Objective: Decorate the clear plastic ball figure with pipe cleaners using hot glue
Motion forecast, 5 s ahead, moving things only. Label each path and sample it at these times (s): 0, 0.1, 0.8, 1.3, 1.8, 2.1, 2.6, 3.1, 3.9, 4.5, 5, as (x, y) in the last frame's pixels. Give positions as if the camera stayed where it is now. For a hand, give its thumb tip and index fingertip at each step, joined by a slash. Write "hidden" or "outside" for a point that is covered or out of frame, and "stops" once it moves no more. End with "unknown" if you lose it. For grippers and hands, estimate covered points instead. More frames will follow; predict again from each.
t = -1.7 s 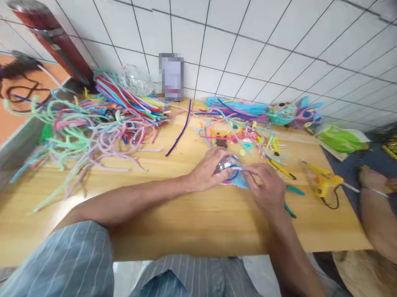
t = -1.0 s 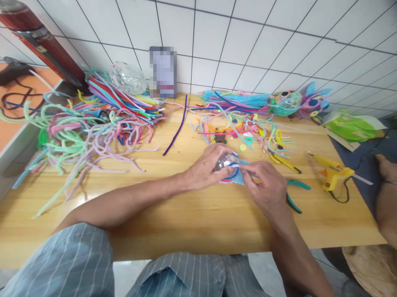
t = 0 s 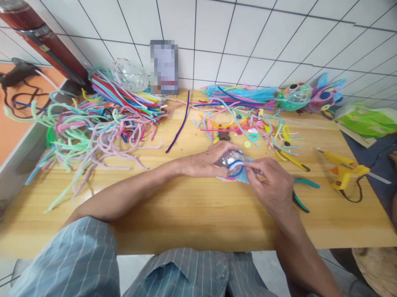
pale pink pipe cleaner: (240, 163) (240, 163) (240, 164) (241, 165) (241, 165) (239, 167) stops
left hand: (231, 176)/(241, 153) (229, 179)/(241, 153) (237, 173)/(240, 154) (236, 174)/(240, 154) (236, 174)/(240, 155) (238, 171)/(238, 156) (234, 170)/(234, 156) (232, 168)/(234, 155) (235, 172)/(235, 155) (234, 169)/(235, 155) (234, 169)/(233, 152)
right hand: (249, 167)/(242, 167) (249, 168)/(241, 166) (248, 169)/(241, 168) (248, 170)/(243, 169) (249, 169)/(243, 168) (247, 169)/(241, 169) (245, 172)/(240, 170) (244, 177)/(237, 172) (246, 176)/(238, 172) (245, 178)/(238, 172) (247, 180)/(239, 172)

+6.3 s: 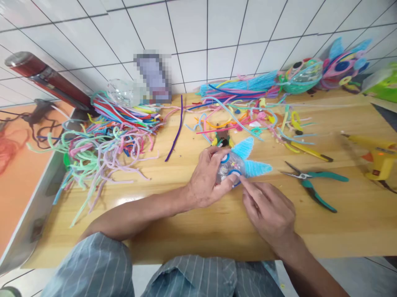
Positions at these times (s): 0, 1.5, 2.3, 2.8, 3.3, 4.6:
pale pink pipe cleaner: (239, 175) (236, 174) (237, 176) (237, 176) (237, 176) (238, 183)
left hand: (236, 178)/(233, 152) (234, 170)/(228, 153) (230, 168)/(230, 153) (231, 168)/(231, 154) (232, 169)/(229, 155) (232, 175)/(235, 153)

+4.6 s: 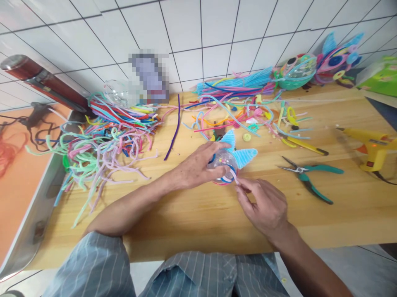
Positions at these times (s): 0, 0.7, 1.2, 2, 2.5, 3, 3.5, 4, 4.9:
pale pink pipe cleaner: (236, 178) (236, 177) (245, 184) (249, 181) (244, 176) (237, 175) (234, 175) (236, 181) (236, 183)
right hand: (240, 185)/(236, 181) (238, 180)/(238, 181) (263, 190)/(259, 195) (381, 256)/outside (254, 194)/(248, 175) (246, 187)/(237, 175) (239, 190)/(233, 177) stops

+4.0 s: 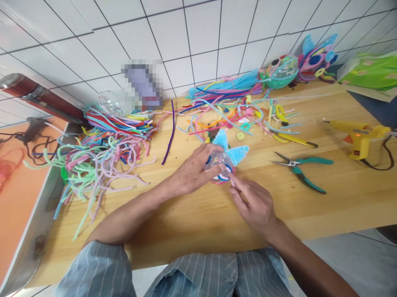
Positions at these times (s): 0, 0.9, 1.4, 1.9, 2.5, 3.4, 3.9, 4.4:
left hand: (225, 166)/(225, 154) (224, 172)/(225, 152) (222, 171)/(225, 152) (221, 168)/(226, 150) (224, 171)/(227, 151) (225, 173)/(228, 151) (226, 175)/(228, 153) (228, 181)/(229, 155)
right hand: (234, 188)/(228, 173) (234, 187)/(227, 173) (233, 187)/(227, 173) (233, 187)/(226, 172) (233, 187)/(226, 172) (236, 185)/(229, 173) (238, 187)/(230, 176) (241, 191)/(231, 181)

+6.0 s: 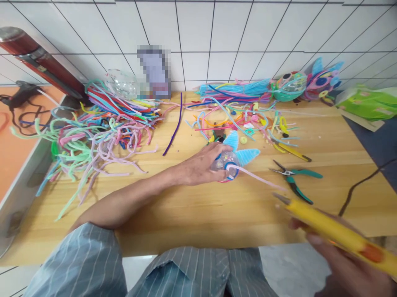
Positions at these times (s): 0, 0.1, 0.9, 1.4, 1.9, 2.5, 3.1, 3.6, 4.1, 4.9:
yellow hot glue gun: (338, 233) (296, 221) (268, 197) (271, 198) (274, 201) (275, 203) (276, 203) stops
right hand: (295, 226)/(290, 220) (280, 219)/(277, 209) (260, 198)/(257, 188) (261, 197)/(259, 192) (262, 198)/(260, 195) (263, 200)/(260, 196) stops

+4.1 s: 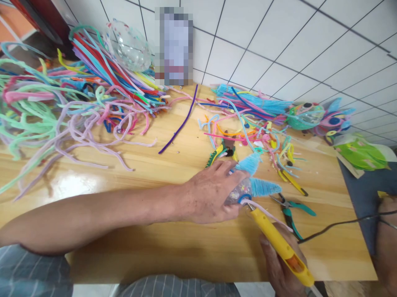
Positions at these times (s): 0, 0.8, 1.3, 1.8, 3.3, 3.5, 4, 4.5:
pale pink pipe cleaner: (269, 214) (270, 214) (271, 211) (271, 210) (245, 194) stops
yellow hot glue gun: (283, 247) (284, 248) outside (344, 198) (348, 201) stops
right hand: (262, 233)/(261, 235) (263, 235)/(263, 234) (378, 245)/(368, 236) (328, 203)/(330, 210) (253, 205)/(246, 194) (252, 205)/(246, 193) (251, 205)/(241, 194) (253, 205)/(245, 195)

